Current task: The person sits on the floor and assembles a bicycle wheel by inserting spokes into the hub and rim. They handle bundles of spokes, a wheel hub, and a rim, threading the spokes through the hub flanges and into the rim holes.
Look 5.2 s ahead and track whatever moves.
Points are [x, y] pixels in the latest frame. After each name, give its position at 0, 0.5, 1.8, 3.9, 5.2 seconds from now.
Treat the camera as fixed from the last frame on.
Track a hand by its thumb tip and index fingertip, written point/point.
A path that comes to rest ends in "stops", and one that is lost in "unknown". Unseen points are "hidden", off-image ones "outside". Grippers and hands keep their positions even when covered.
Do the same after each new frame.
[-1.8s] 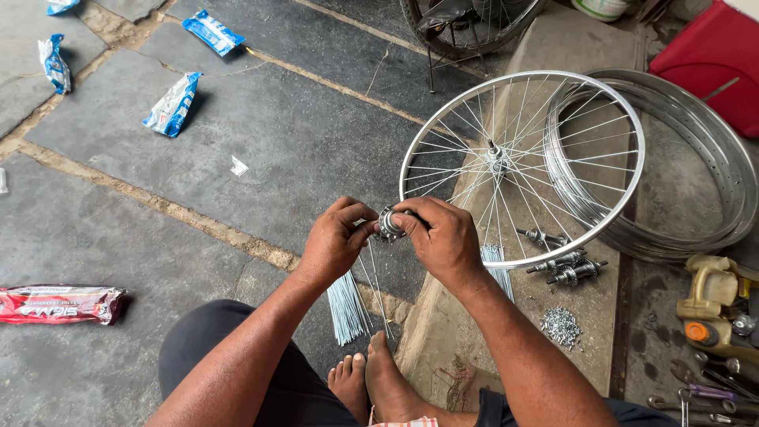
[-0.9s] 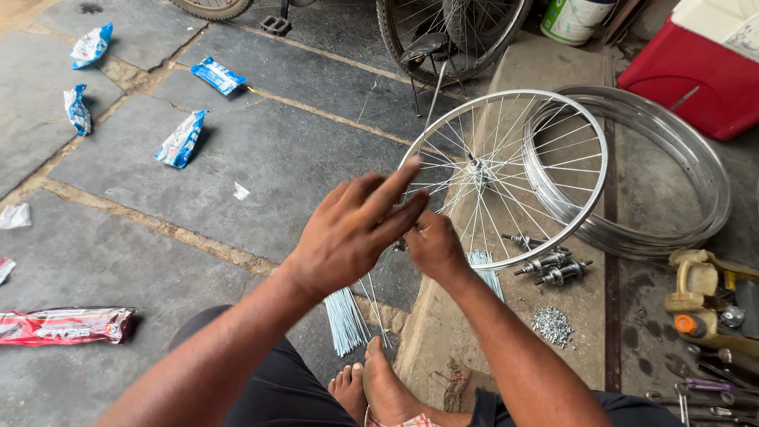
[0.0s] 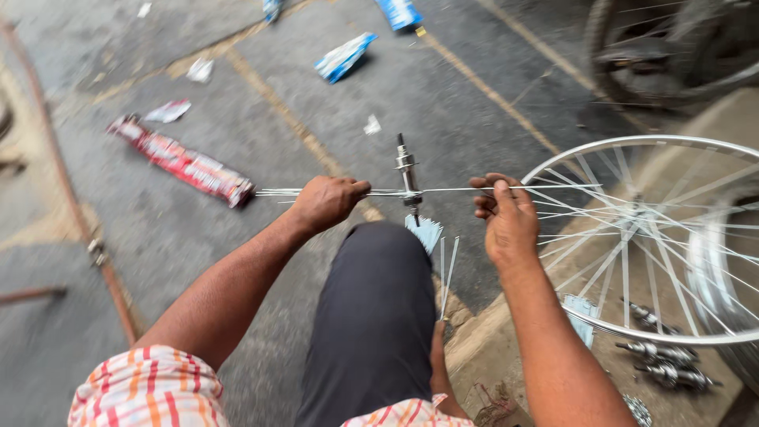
chrome wheel hub: [408, 178] [261, 286] hidden [237, 287] [237, 287]
chrome wheel hub: [678, 376] hidden [666, 373] [502, 281] [464, 168]
bunch of steel spokes: [344, 192] [216, 343] hidden [290, 281] hidden
left hand: [362, 194]/[358, 193] [242, 324]/[240, 323] unknown
right hand: [500, 181]/[491, 177] [438, 246]/[430, 241] [661, 397]/[665, 367] outside [418, 271]/[424, 275]

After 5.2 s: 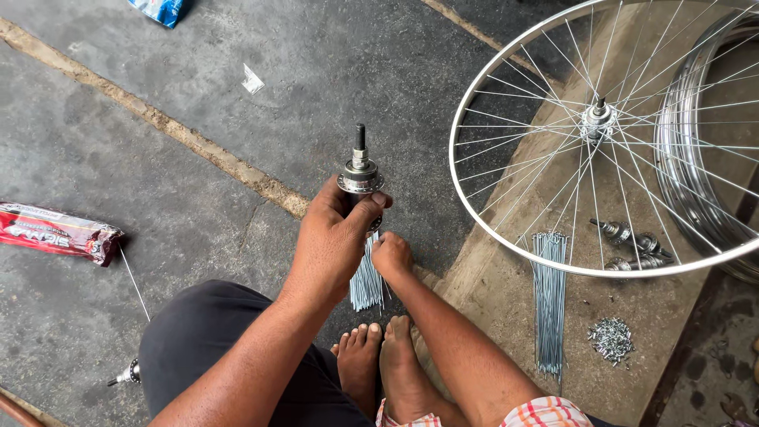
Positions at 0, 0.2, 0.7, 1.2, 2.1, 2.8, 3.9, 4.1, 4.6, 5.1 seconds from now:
chrome wheel hub: [361, 178] [363, 178] [366, 177] [395, 190] [416, 207] [431, 219] [421, 203] [425, 205] [430, 198] [429, 210]
bunch of steel spokes: [377, 247] [376, 243] [393, 213] [471, 197] [664, 189] [458, 144] [612, 115] [587, 103] [476, 210] [651, 155]
left hand: [378, 198]/[377, 190] [381, 199]/[378, 192] [383, 198]/[378, 194] [411, 208]/[407, 182] [429, 227]/[436, 200] [439, 243]/[446, 211] [436, 225]/[430, 196] [435, 228]/[430, 199] [431, 227]/[429, 196] [440, 233]/[440, 182]
right hand: [371, 239]/[379, 239] [370, 242]/[379, 241] [395, 231]/[400, 229] [455, 206]/[445, 199] [561, 212]/[553, 199] [476, 205]/[472, 194] [581, 169]/[562, 172] [563, 168]/[547, 169] [495, 242]/[491, 241] [601, 193]/[584, 178]

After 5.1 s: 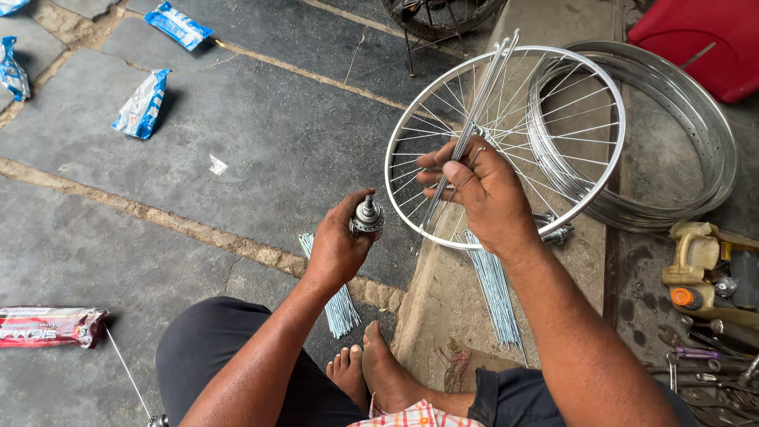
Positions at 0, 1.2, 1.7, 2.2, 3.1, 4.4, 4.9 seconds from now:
chrome wheel hub: [366, 217] [371, 226] [372, 226] [372, 230] [371, 225] [383, 229] [379, 224]
bunch of steel spokes: [467, 133] [424, 142] [411, 211] [427, 137] [423, 223] [402, 166] [452, 166]
left hand: [379, 233]/[369, 195] [386, 241]/[376, 208] [395, 246]/[373, 209] [398, 250]/[373, 219] [398, 248]/[365, 218] [400, 250]/[371, 225] [395, 243]/[366, 222]
right hand: [452, 162]/[440, 156] [409, 173]/[401, 167] [412, 206]/[408, 198] [413, 172]/[406, 165] [415, 202]/[413, 197] [403, 194]/[413, 195] [437, 188]/[432, 195]

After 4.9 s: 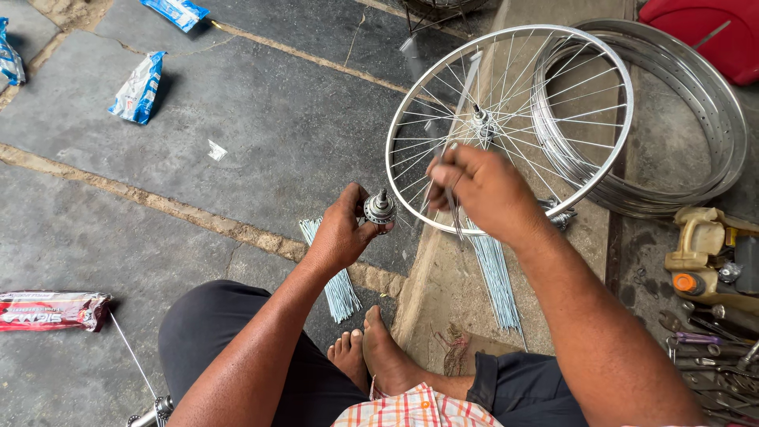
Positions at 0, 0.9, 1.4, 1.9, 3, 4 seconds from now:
small bunch of steel spokes: hidden hidden [477, 219] [487, 162] [435, 196] [465, 147]
left hand: [396, 227]/[367, 206] [382, 219]/[364, 205] [388, 222]/[369, 206] [392, 232]/[372, 211] [390, 227]/[368, 218] [391, 225]/[373, 218]
right hand: [438, 171]/[433, 178] [455, 199]/[449, 205] [475, 241]/[466, 238] [460, 189]/[454, 182] [432, 200]/[426, 195] [438, 165]/[436, 168]

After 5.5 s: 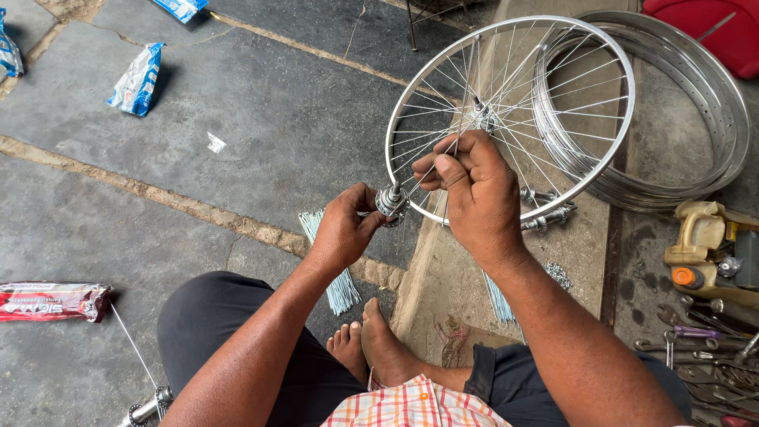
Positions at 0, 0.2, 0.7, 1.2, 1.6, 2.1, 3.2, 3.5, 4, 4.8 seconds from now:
chrome wheel hub: [391, 202] [393, 201] [390, 197] [387, 201] [397, 211] [406, 220] [410, 197] [419, 214] [422, 237] [395, 218]
bunch of steel spokes: hidden hidden hidden hidden hidden hidden [419, 233] [423, 249] [430, 264] [363, 199]
small bunch of steel spokes: [463, 133] [431, 149] hidden hidden hidden hidden hidden hidden hidden hidden
left hand: [390, 216]/[378, 207] [387, 214]/[376, 208] [382, 211]/[375, 204] [377, 214]/[369, 211] [386, 224]/[379, 216] [382, 209]/[381, 204] [357, 197]/[353, 188] [364, 236]/[360, 227] [361, 272]/[355, 262] [437, 274]/[412, 190]
right hand: [443, 153]/[438, 149] [422, 160]/[421, 158] [444, 193]/[428, 195] [461, 285]/[466, 277] [435, 245]/[440, 231] [421, 213]/[425, 206] [454, 183]/[444, 178] [465, 193]/[453, 187] [458, 212]/[447, 206] [436, 195]/[424, 188]

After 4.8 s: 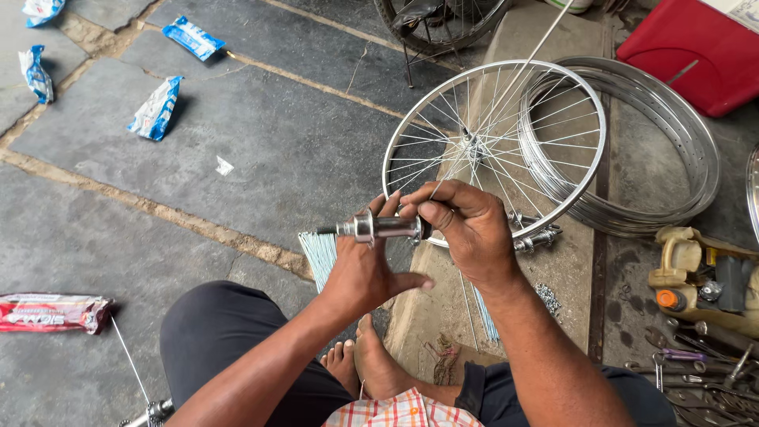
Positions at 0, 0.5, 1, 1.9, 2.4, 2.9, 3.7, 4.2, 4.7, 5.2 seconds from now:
chrome wheel hub: [385, 227] [356, 135] [217, 331] outside hidden hidden hidden hidden hidden hidden
chrome wheel hub: [537, 240] [537, 240] [537, 240] [537, 240] [537, 240] [533, 244] [435, 296] [391, 271] [399, 274] [401, 277]
bunch of steel spokes: [358, 213] [329, 185] [181, 402] outside hidden hidden hidden hidden hidden hidden
left hand: [426, 285]/[402, 205] [333, 195]/[325, 185] [198, 382]/[196, 385] outside unknown
right hand: [422, 206]/[411, 200] [401, 132]/[398, 128] [319, 226]/[312, 222] [392, 273]/[384, 271] [531, 300]/[530, 293] [528, 258]/[538, 241] [456, 333]/[465, 289] [470, 282]/[498, 281] [482, 279]/[492, 276] [494, 281]/[500, 281]

